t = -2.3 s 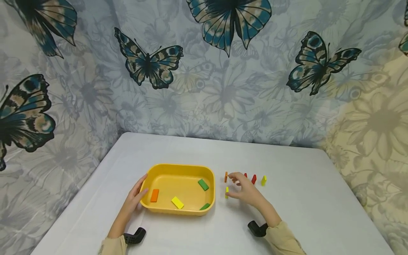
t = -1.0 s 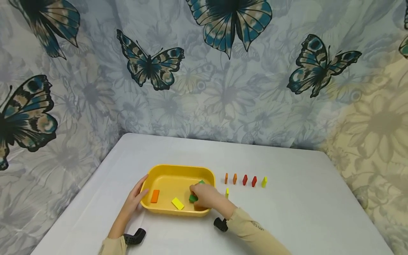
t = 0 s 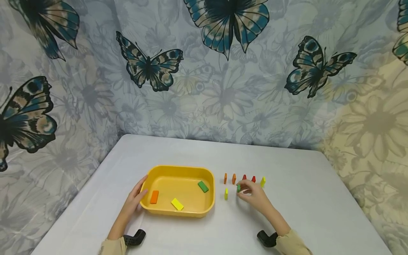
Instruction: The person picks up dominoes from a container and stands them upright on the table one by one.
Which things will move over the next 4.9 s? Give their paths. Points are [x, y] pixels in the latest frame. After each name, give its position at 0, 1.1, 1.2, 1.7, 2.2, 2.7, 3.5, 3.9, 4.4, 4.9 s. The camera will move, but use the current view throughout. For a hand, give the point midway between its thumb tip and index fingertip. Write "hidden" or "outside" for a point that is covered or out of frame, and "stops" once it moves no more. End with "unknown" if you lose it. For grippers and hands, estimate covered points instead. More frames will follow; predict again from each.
green domino: [203, 186] [203, 186] [203, 186] [203, 186] [203, 186] [198, 188] [190, 192] [217, 184] [252, 190] [248, 196]
right hand: [242, 191] [240, 195] [240, 194] [240, 175] [202, 182] [202, 186] [195, 194] [222, 186] [258, 190] [254, 196]

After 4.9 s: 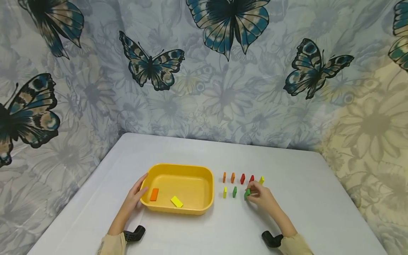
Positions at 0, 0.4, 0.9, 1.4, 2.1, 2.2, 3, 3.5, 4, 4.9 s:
yellow domino: [177, 202] [177, 202] [177, 202] [177, 202] [177, 202] [177, 202] [176, 201] [178, 196] [188, 187] [243, 185]
right hand: [253, 194] [251, 194] [250, 192] [249, 190] [210, 178] [198, 181] [182, 202] [184, 194] [193, 187] [249, 184]

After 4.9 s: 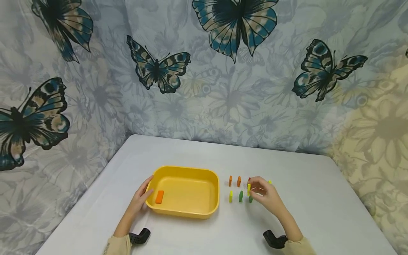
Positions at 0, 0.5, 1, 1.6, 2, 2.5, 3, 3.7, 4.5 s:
yellow domino: [249, 189] [262, 196] [262, 198] stops
orange domino: [159, 197] [159, 197] [159, 197] [159, 197] [159, 197] [159, 197] [168, 197] [180, 196] hidden
right hand: [254, 188] [268, 197] [267, 199] [266, 197] [249, 179] [171, 185] [169, 202] [185, 200] unknown

